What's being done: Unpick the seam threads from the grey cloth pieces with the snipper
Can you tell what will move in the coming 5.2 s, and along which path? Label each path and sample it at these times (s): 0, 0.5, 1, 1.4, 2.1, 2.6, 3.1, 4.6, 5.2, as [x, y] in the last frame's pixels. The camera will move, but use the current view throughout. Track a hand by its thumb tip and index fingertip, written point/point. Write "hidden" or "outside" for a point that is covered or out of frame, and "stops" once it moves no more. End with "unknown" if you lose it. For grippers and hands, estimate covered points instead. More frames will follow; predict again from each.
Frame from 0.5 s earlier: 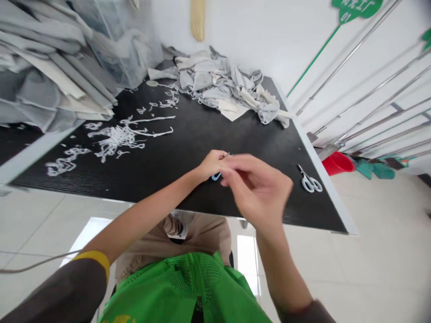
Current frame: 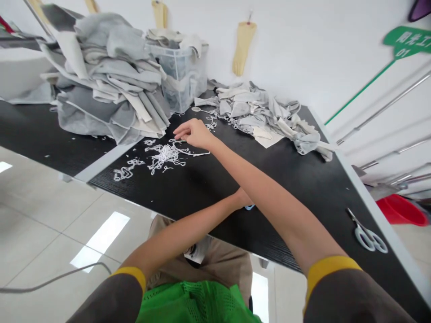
blue-handled thread snipper: [256, 197] [257, 194] [258, 190] [265, 183] [256, 173] [259, 173] [259, 174] [252, 166] [251, 149]
square grey cloth piece with white edges: [306, 143] [306, 143] [306, 143] [306, 143] [306, 143] [313, 141] [383, 103] [356, 217] [288, 208]
right hand: [182, 139]/[174, 137] [220, 143]/[210, 141] [259, 200]/[257, 199] [258, 187]/[255, 198] [294, 167]/[288, 169] [309, 144]/[316, 142] outside outside [338, 168]/[328, 171]

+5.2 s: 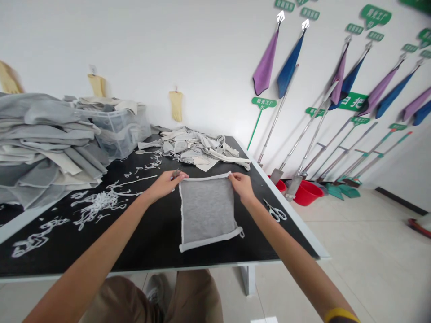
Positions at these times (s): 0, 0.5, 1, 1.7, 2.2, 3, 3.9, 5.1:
blue-handled thread snipper: [175, 176] [162, 207] [214, 254] [227, 256] [234, 259] [241, 250] stops
square grey cloth piece with white edges: [208, 210] [202, 209] [203, 211] [209, 214] [214, 217] [218, 219] stops
white seam thread tail: [242, 234] [234, 229] [232, 226] [239, 238] [245, 243] [247, 244] stops
left hand: [186, 177]/[187, 178] [175, 200]/[177, 197] [221, 255]/[224, 247] [229, 252]/[234, 261] [238, 246]/[241, 260] [244, 243]/[245, 252] [248, 246]/[243, 256] [247, 244]/[247, 253]
right hand: [228, 174]/[227, 178] [235, 207]/[234, 204] [234, 227]/[230, 229] [240, 235]/[238, 231] [248, 239]/[243, 240] [251, 243]/[247, 245] stops

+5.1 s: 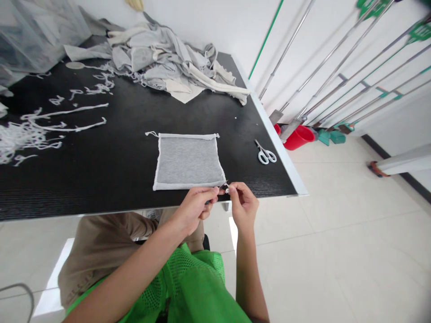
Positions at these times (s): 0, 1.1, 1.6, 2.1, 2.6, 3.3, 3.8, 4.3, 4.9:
white seam thread tail: [227, 189] [227, 191] [228, 192] [228, 192] [229, 193] [239, 197] [255, 191] hidden hidden
left hand: [225, 189]/[224, 197] [223, 191]/[225, 198] [224, 192]/[226, 198] [224, 191]/[220, 197] [225, 190]/[224, 198] [219, 191]/[221, 198] stops
right hand: [232, 188]/[229, 190] [232, 190]/[229, 192] [233, 190]/[229, 191] [233, 190]/[229, 192] [233, 191]/[231, 192] [241, 194]/[239, 198] [257, 192]/[257, 191] [229, 191]/[226, 185] [226, 188]/[222, 189]

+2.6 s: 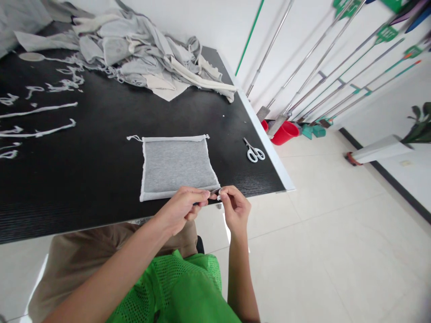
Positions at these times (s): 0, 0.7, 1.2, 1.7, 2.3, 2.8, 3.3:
blue-handled thread snipper: [209, 196] [200, 198] [196, 200] [202, 199] [201, 198] [204, 199] [199, 198]
white seam thread tail: [219, 196] [229, 200] [245, 192] hidden hidden hidden hidden
left hand: [215, 194]/[214, 202] [208, 196]/[211, 202] [204, 198]/[207, 204] [205, 197]/[209, 204] [206, 197]/[206, 204] [210, 197]/[201, 207] [202, 196]/[197, 211]
right hand: [223, 193]/[220, 195] [231, 196]/[229, 200] [247, 193]/[247, 191] [218, 194]/[216, 188] [215, 192]/[211, 192] [217, 197]/[212, 197] [227, 202]/[225, 204]

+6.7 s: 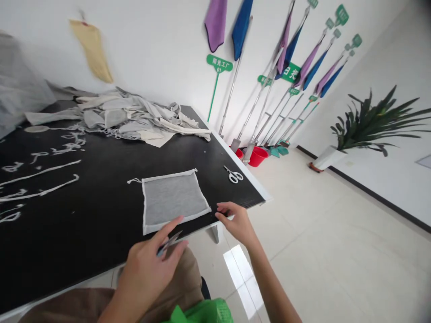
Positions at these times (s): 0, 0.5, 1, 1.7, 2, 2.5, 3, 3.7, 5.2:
blue-handled thread snipper: [168, 244] [200, 212] [199, 216] [199, 217] [199, 217] [201, 217] [202, 219] [203, 221] [207, 222]
left hand: [187, 241]/[179, 217] [208, 211]/[205, 211] [207, 211]/[207, 212] [208, 213]/[209, 211] [208, 212]/[208, 211] [206, 215]/[209, 211] [201, 220]/[208, 212] [199, 221]/[209, 213] [196, 223]/[206, 218]
right hand: [218, 213]/[216, 206] [214, 212]/[211, 213] [213, 211]/[212, 204] [216, 209]/[213, 211] [219, 209]/[216, 211] [212, 210]/[211, 207] [214, 212]/[211, 210] [218, 209]/[216, 212] [222, 187]/[217, 191]

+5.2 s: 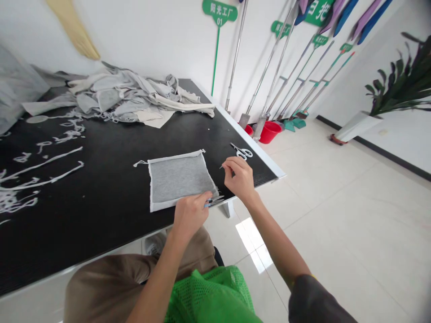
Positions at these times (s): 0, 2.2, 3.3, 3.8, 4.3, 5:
blue-handled thread snipper: [213, 201] hidden [213, 199] [213, 200] [196, 197] [183, 212]
right hand: [227, 165]/[221, 169] outside outside [208, 154]/[204, 149] [207, 191]/[206, 185] [213, 187]/[212, 186]

